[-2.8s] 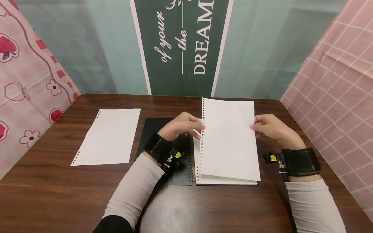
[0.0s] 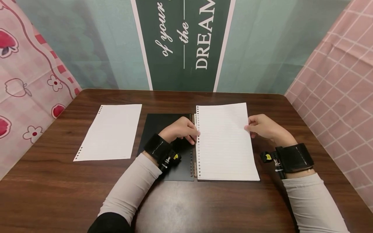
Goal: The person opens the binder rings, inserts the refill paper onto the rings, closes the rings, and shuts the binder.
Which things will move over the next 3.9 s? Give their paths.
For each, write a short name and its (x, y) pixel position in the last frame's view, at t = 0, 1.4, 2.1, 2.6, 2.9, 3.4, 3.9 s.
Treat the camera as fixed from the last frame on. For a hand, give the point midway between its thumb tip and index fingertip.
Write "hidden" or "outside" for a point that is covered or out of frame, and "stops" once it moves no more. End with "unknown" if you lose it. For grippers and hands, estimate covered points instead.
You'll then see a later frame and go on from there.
left hand: (203, 137) (199, 132) (202, 133) (205, 161) (207, 171) (203, 172) (200, 173)
right hand: (251, 129) (248, 131) (247, 132) (246, 132) (246, 132) (246, 132) (244, 122)

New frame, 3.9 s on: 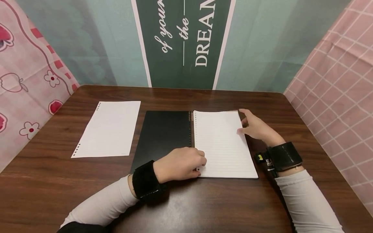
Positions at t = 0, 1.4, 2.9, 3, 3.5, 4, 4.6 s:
left hand: (199, 171) (197, 171) (200, 114) (200, 114) stops
right hand: (244, 120) (234, 133) stops

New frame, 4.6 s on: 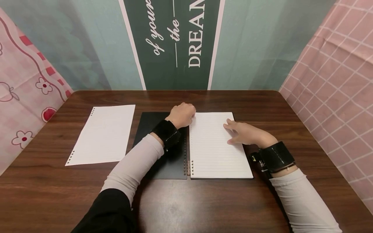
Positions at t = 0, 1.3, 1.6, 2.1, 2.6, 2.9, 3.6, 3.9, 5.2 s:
left hand: (195, 118) (194, 122) (196, 120) (192, 120) (189, 119) (183, 118) (165, 119) (158, 121) (112, 119)

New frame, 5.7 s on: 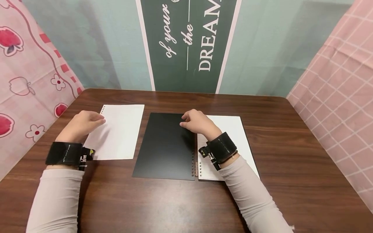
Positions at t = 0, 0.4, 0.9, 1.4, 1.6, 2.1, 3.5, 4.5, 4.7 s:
left hand: (104, 119) (97, 121) (101, 126) (100, 128) (98, 125) (100, 125) (96, 126) (92, 118) (90, 115)
right hand: (184, 122) (183, 122) (179, 121) (174, 122) unknown

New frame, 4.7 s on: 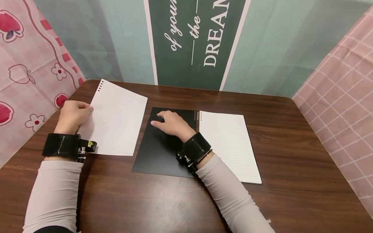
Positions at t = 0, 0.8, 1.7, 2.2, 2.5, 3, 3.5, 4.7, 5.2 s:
white hole-punched refill sheet: (115, 120) (117, 111) (118, 107) (116, 104) (116, 104) (118, 102) (124, 103) (135, 103) (141, 105)
left hand: (91, 108) (91, 97) (93, 94) (91, 92) (90, 91) (93, 90) (99, 91) (110, 94) (116, 100)
right hand: (157, 119) (152, 117) (150, 113) (148, 111) (148, 110) (149, 108) (148, 107) (158, 105) (164, 104)

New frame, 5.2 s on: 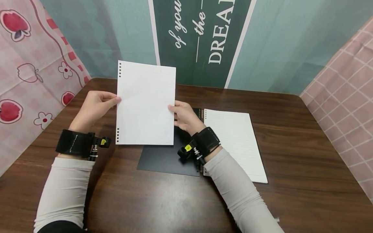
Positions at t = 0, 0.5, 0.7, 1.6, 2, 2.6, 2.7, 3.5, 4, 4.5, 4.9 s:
white hole-punched refill sheet: (146, 104) (149, 105) (151, 106) (163, 108) (168, 108) (172, 110) (174, 110) (181, 108) (185, 107) (191, 105) (198, 104)
left hand: (121, 98) (124, 101) (126, 102) (139, 108) (144, 109) (150, 110) (151, 110) (158, 110) (162, 110) (168, 108) (174, 106)
right hand: (169, 103) (172, 102) (174, 101) (186, 103) (190, 103) (196, 104) (197, 104) (205, 101) (209, 100) (216, 99) (224, 99)

